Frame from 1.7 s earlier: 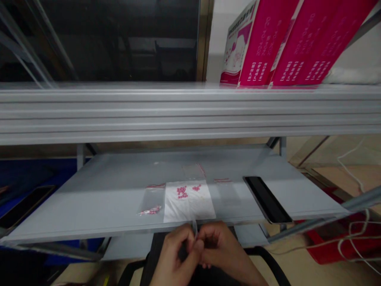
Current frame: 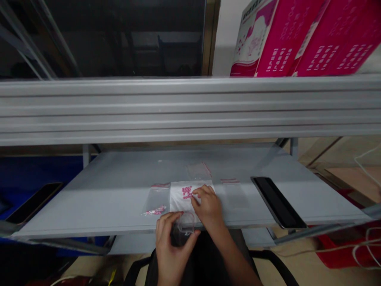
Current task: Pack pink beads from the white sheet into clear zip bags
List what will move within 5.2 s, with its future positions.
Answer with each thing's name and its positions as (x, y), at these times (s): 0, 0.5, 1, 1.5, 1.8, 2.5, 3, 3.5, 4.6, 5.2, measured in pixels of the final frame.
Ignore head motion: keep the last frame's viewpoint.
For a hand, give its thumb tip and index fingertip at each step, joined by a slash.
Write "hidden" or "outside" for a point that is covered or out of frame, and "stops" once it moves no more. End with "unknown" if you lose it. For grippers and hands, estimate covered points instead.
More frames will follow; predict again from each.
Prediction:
clear zip bag: (186, 227) (184, 226) (184, 225) (184, 224) (183, 225) (183, 227) (181, 224) (182, 226) (209, 234) (204, 231)
left hand: (193, 226)/(183, 216) (192, 226)/(181, 215) (191, 227)/(181, 214) (190, 226)/(181, 214) (190, 226)/(181, 214) (190, 228)/(181, 215) (187, 226)/(180, 214) (191, 227)/(182, 218) (200, 227)/(203, 234) (200, 231)/(204, 236)
right hand: (195, 196)/(192, 197) (189, 211)/(186, 212) (192, 195)/(191, 197) (191, 210)/(187, 212) (194, 194)/(191, 196) (189, 207)/(186, 210) (188, 197)/(186, 200) (190, 223)/(185, 219) (220, 238)/(214, 222) (209, 231)/(208, 236)

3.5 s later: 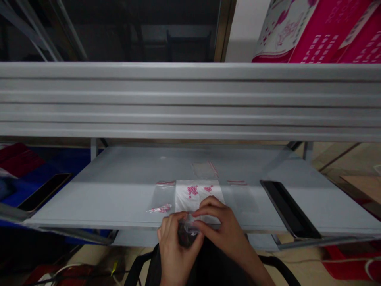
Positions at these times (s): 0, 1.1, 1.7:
clear zip bag: (189, 227) (217, 239) (212, 235)
left hand: (197, 229)/(188, 218) (208, 231)/(210, 238) (208, 234)/(212, 240)
right hand: (197, 225)/(192, 221) (230, 244)/(223, 227) (217, 235)/(217, 241)

